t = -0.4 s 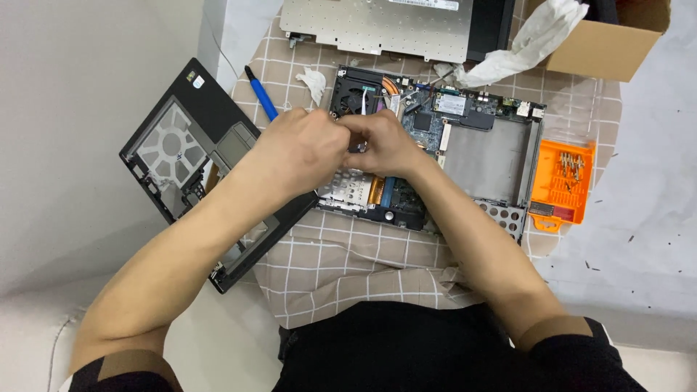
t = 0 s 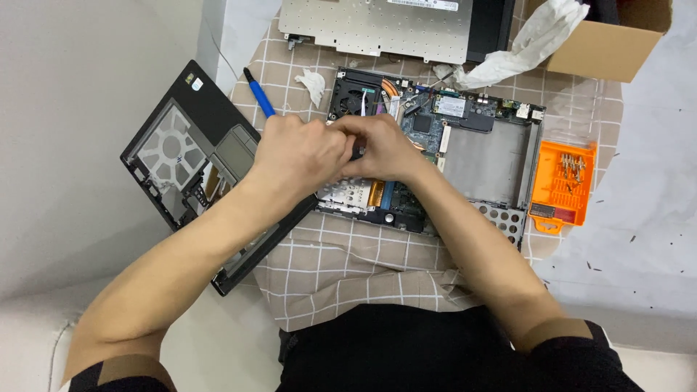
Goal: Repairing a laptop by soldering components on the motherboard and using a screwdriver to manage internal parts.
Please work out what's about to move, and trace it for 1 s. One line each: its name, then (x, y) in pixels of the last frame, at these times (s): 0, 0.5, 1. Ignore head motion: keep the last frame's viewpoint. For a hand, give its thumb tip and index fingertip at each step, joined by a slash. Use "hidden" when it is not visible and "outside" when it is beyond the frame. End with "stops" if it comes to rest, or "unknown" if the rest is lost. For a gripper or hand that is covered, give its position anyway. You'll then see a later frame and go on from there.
right hand: (332, 169)/(330, 144) (345, 167)/(341, 161) (340, 174)/(349, 160)

